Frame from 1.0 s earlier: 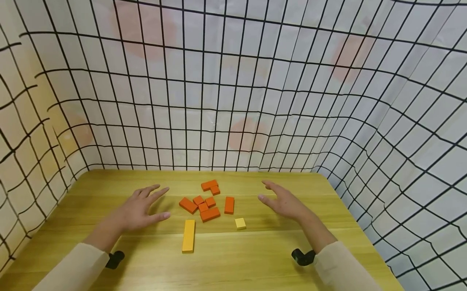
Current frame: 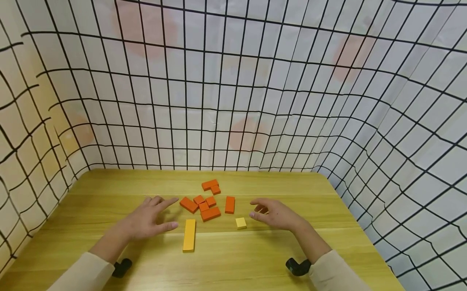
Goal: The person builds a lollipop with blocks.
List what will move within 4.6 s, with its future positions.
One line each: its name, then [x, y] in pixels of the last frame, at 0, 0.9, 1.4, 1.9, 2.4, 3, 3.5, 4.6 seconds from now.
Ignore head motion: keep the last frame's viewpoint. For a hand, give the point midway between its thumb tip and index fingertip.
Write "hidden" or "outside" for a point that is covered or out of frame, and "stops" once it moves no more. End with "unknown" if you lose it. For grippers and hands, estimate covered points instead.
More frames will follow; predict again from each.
long yellow block: [190, 235] [190, 235] [190, 235] [191, 236] [194, 235] [195, 235] [204, 237] [219, 243]
small yellow square block: [241, 223] [241, 223] [240, 225] [239, 225] [239, 223] [239, 223] [236, 221] [228, 219]
left hand: [182, 210] [193, 227] [194, 230] [195, 231] [198, 231] [199, 230] [207, 233] [223, 234]
right hand: [253, 208] [244, 222] [242, 226] [240, 227] [241, 224] [242, 224] [240, 221] [232, 221]

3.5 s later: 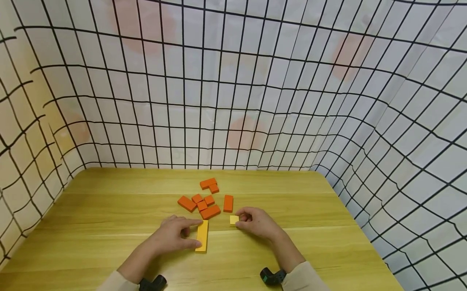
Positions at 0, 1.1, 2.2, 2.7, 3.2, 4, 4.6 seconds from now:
long yellow block: [202, 236] [217, 242] [217, 243] stops
small yellow square block: [234, 220] [226, 217] [215, 221] stops
left hand: [206, 232] [221, 233] stops
right hand: [239, 220] [231, 220] [221, 221] [220, 222] [220, 223] [221, 220] [226, 209]

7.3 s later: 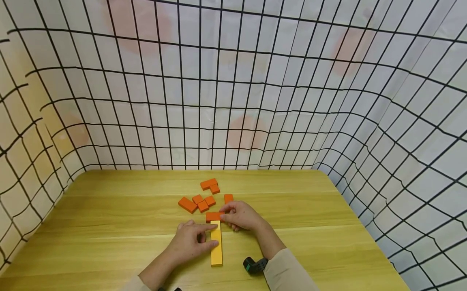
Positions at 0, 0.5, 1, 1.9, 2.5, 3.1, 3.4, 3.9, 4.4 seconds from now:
right hand: [222, 214] [222, 214] [222, 215] [222, 215] [223, 213] [223, 214] [223, 214] [223, 213] [223, 205]

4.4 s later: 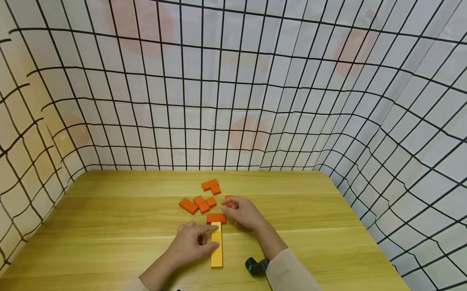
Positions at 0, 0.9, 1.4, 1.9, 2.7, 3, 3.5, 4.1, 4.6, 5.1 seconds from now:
right hand: [225, 206] [208, 204] [208, 205] [213, 204] [215, 206] [215, 206] [215, 207] [214, 207] [215, 207] [218, 200]

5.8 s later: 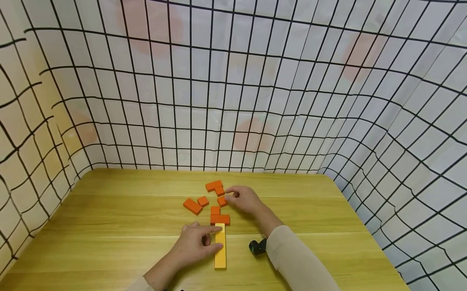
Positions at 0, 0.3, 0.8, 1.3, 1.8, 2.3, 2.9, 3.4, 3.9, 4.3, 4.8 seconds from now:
right hand: [228, 195] [228, 199] [228, 200] [230, 202] [229, 204] [229, 206] [228, 207] [228, 208] [228, 207] [230, 200] [241, 195]

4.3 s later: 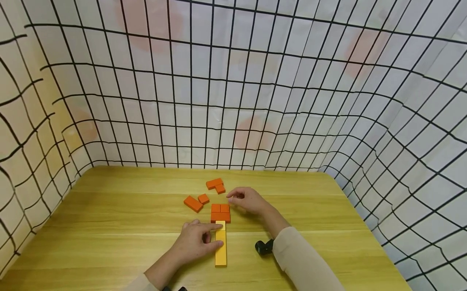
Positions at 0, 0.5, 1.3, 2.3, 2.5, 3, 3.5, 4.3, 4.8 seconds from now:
orange rectangular block: hidden [242, 201] [241, 200] [236, 204] stops
right hand: [231, 198] [241, 194] [245, 199] [239, 204] stops

